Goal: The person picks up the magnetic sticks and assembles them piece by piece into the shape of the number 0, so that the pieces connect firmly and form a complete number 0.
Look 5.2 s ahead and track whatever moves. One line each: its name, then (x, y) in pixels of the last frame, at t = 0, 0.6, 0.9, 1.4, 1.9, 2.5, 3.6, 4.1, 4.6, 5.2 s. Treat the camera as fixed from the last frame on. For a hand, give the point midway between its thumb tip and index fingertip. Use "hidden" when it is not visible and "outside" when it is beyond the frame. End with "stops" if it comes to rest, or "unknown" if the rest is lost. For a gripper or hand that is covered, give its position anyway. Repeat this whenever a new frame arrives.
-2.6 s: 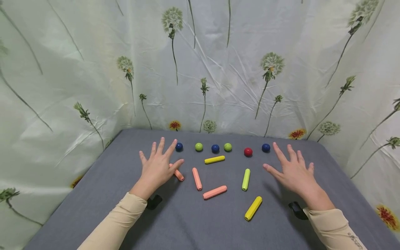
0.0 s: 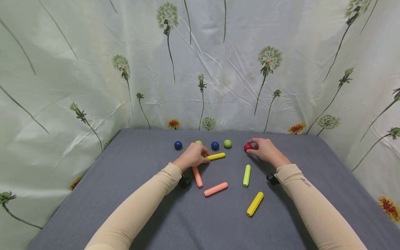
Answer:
yellow magnetic stick: (216, 157) (220, 155) (222, 155) stops
red magnetic ball: (248, 148) (245, 152) (243, 154) (241, 156) (239, 155) (239, 156) (240, 156) (239, 154) (239, 154) hidden
left hand: (209, 160) (212, 157) (214, 156) (218, 156) (218, 156) (218, 156) (212, 150) (211, 145) (215, 144) (217, 144)
right hand: (247, 148) (244, 152) (242, 155) (240, 157) (238, 156) (238, 157) (237, 157) (233, 157) (228, 158) (228, 158)

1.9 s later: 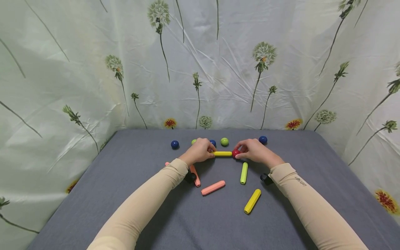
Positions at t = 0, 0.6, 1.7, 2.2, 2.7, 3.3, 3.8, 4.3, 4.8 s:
left hand: (215, 155) (215, 154) (208, 149) (208, 144) (212, 143) (214, 143) (213, 144) (209, 146) (208, 150)
right hand: (235, 154) (234, 155) (234, 155) (229, 155) (225, 156) stops

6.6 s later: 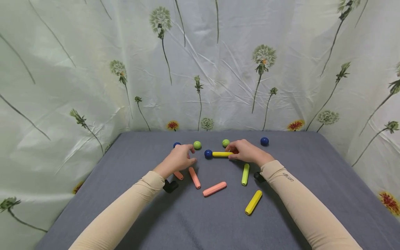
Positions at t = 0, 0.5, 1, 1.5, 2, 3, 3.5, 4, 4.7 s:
pink magnetic stick: (194, 177) (194, 177) (194, 177) (195, 179) (193, 179) (195, 174) (203, 169) (205, 167) (206, 165)
left hand: (194, 158) (188, 168) (192, 171) (195, 173) (195, 173) (195, 176) (202, 171) (204, 168) (205, 166)
right hand: (225, 156) (222, 155) (215, 154) (207, 155) stops

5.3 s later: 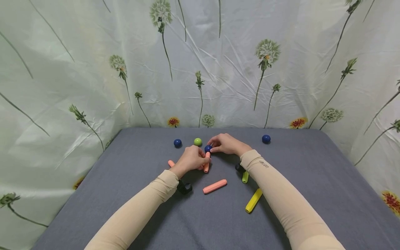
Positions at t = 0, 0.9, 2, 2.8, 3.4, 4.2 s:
blue magnetic ball: (177, 143) (177, 143) (178, 142) (180, 145) (193, 152) (202, 169)
left hand: (207, 163) (187, 155) (178, 141) (181, 145) (193, 153) (202, 171)

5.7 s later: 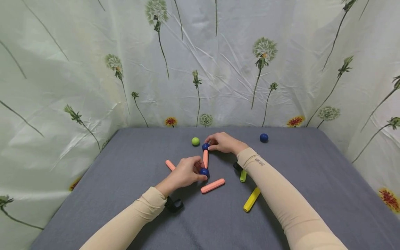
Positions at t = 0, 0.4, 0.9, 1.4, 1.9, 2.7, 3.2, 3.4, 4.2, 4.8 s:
pink magnetic stick: (213, 185) (213, 185) (213, 185) (214, 185) (214, 188) (214, 191) (211, 194) (210, 195) (201, 195) (202, 193)
left hand: (204, 175) (204, 175) (209, 178) (212, 187) (212, 192) (210, 195) (206, 201) (205, 203) (199, 199) (201, 197)

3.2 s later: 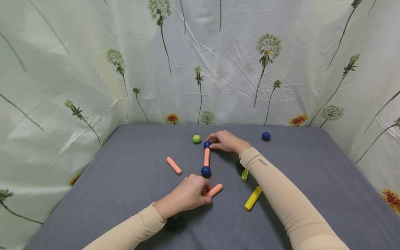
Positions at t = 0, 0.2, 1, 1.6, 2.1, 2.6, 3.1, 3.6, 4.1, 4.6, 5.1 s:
pink magnetic stick: (212, 192) (211, 194) (203, 193) stops
left hand: (208, 199) (206, 201) (200, 197) (202, 195) (202, 195) (203, 194) (204, 193) (205, 193) (202, 190) (202, 176) (206, 173)

